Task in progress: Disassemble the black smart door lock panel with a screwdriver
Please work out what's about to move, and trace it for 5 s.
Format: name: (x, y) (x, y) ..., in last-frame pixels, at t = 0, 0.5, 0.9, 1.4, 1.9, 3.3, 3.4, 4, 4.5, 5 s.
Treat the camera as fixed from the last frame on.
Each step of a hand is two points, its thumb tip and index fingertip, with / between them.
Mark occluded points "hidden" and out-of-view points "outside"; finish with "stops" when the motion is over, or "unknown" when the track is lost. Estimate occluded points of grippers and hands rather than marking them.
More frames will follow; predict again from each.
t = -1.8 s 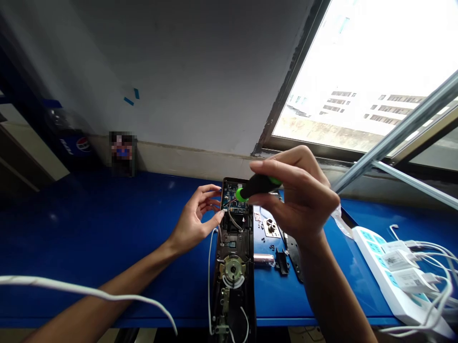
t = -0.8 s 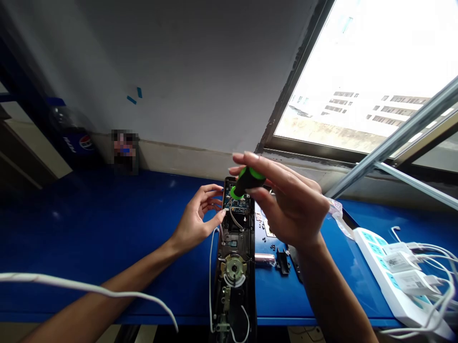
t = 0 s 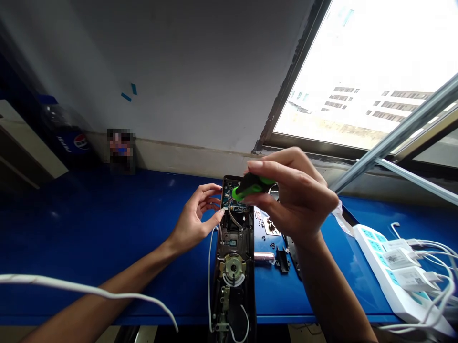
green and black screwdriver: (246, 188) (246, 187) (248, 184) (244, 192) (253, 188) (302, 168) (296, 170) (267, 204) (256, 232) (258, 246)
left hand: (225, 210)/(220, 188) (225, 211)/(219, 189) (226, 210)/(220, 189) (227, 211)/(221, 189) (227, 212)/(220, 190) (225, 218)/(232, 208) (226, 220)/(237, 212) (241, 223)/(255, 219) (240, 222)/(254, 215) (219, 212)/(227, 200)
right hand: (245, 197)/(257, 165) (261, 189)/(249, 160) (265, 183)/(249, 154) (251, 197)/(253, 170) (250, 198)/(257, 169) (282, 173)/(294, 131) (277, 174)/(284, 137) (264, 208)/(262, 204) (270, 233)/(246, 230) (263, 206)/(257, 200)

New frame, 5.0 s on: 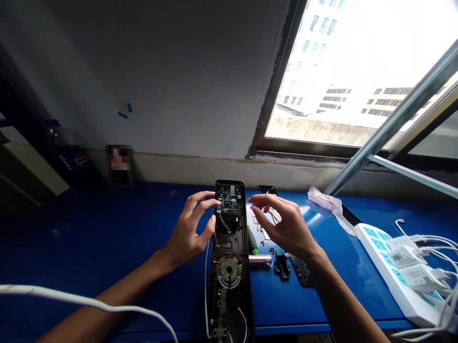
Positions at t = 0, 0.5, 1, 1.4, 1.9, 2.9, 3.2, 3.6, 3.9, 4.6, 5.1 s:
thin white lock cable: (205, 275) (205, 275) (205, 275) (200, 273) (196, 269) (202, 268) (201, 269) (200, 268) (201, 268) (203, 268) (205, 268)
left hand: (213, 218)/(220, 206) (206, 213)/(209, 202) (209, 210)/(206, 199) (210, 234)/(214, 227) (215, 218)/(211, 214) (215, 215)/(212, 213) (216, 217)/(213, 215) (217, 218)/(214, 216) (218, 221)/(214, 216) (213, 219)/(213, 215) (217, 218)/(212, 198)
right hand: (255, 210)/(249, 204) (227, 221)/(214, 209) (230, 215)/(222, 212) (227, 222)/(214, 220) (231, 227)/(225, 232) (224, 225)/(216, 224) (233, 233)/(227, 234) (224, 224)/(233, 229) (229, 224)/(220, 221) (220, 219)/(217, 218) (220, 212)/(216, 214)

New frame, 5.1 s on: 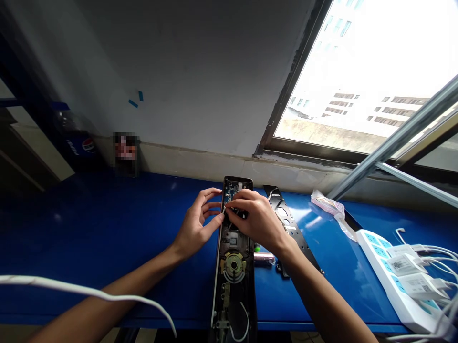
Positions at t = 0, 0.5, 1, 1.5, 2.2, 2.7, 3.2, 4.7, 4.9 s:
right hand: (228, 208)/(224, 210) (229, 209)/(223, 211) (227, 208)/(222, 213) (230, 207)/(222, 210) (231, 211)/(222, 211) (230, 210)/(222, 211) (232, 209)/(222, 211) (232, 214)/(227, 220) (237, 211)/(228, 211)

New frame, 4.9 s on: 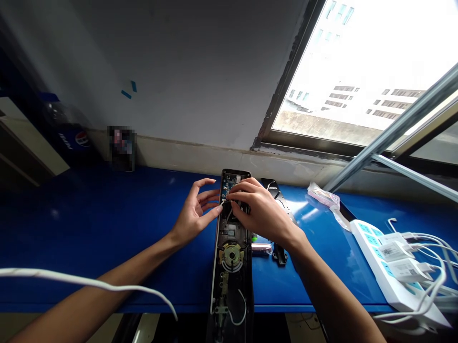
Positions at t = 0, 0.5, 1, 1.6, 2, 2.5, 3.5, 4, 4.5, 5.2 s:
green and black screwdriver: (255, 237) (255, 237) (255, 237) (255, 237) (255, 237) (247, 216) (256, 210) (249, 227) (244, 233) (244, 233)
black smart door lock panel: (232, 256) (232, 256) (232, 256) (230, 252) (229, 251) (226, 245) (224, 224) stops
thin white lock cable: (215, 252) (215, 253) (211, 215) stops
left hand: (224, 206)/(214, 184) (226, 204)/(214, 183) (226, 205)/(214, 184) (223, 203)/(220, 188) (222, 201)/(218, 188) (219, 196)/(215, 185) (217, 178)/(216, 172) (217, 195)/(215, 180) (218, 197)/(216, 182) (217, 198)/(212, 179)
right hand: (234, 202)/(224, 202) (232, 206)/(222, 204) (231, 208)/(222, 202) (255, 199)/(254, 199) (237, 212)/(240, 205) (244, 210)/(241, 203) (251, 205)/(246, 205) (245, 222)/(242, 220) (244, 221)/(244, 221) (223, 181)/(215, 180)

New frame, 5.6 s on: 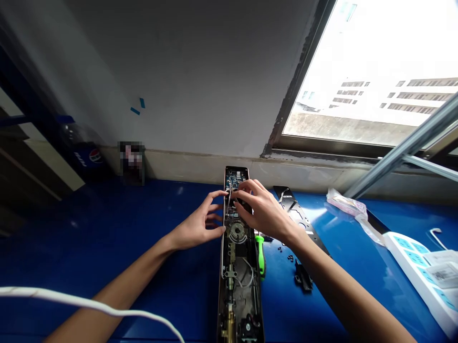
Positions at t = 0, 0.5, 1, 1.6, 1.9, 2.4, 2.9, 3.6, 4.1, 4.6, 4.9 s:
thin black lock cable: hidden hidden hidden hidden hidden (255, 229) (260, 209) (256, 218) (249, 217) stops
left hand: (229, 230)/(228, 196) (229, 252)/(230, 213) (230, 268)/(235, 230) (230, 265)/(237, 234) (232, 267)/(239, 228) (242, 227)/(249, 220) (234, 197)/(235, 180) (239, 214)/(238, 192) (241, 195)/(244, 185) (243, 193)/(247, 188) (243, 192)/(247, 188)
right hand: (238, 203)/(230, 199) (239, 258)/(238, 263) (247, 283)/(252, 294) (248, 281)/(254, 291) (250, 290)/(247, 289) (260, 231)/(260, 225) (262, 211)/(262, 201) (254, 213)/(255, 207) (249, 212)/(250, 214) stops

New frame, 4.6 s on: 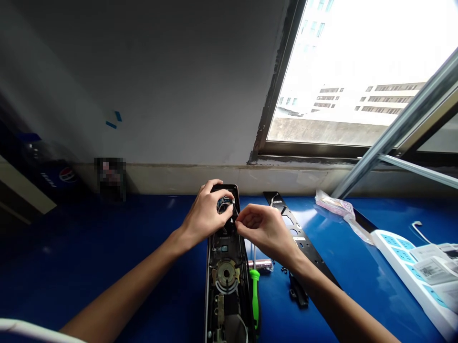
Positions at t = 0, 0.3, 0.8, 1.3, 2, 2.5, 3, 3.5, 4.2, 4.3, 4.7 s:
thin black lock cable: (238, 232) (237, 230) (237, 228) (238, 228) (239, 231) (240, 227) (239, 227) (240, 235) (244, 248) (246, 262) (250, 295)
left hand: (230, 205)/(234, 200) (230, 204)/(235, 199) (230, 204)/(234, 199) (230, 204)/(234, 200) (230, 204)/(234, 199) (232, 202)/(235, 198) (232, 201)/(235, 199) (229, 221)/(240, 221) (232, 247)/(245, 258) (233, 267)/(246, 283) (234, 293)/(253, 320)
right hand: (239, 227)/(238, 230) (239, 226)/(238, 228) (240, 218)/(242, 220) (242, 218)/(244, 218) (241, 215)/(243, 218) (238, 209)/(238, 201) (238, 212)/(237, 201) (242, 234)/(236, 202) (256, 279)/(248, 238) (258, 300)/(248, 251) outside/(263, 330)

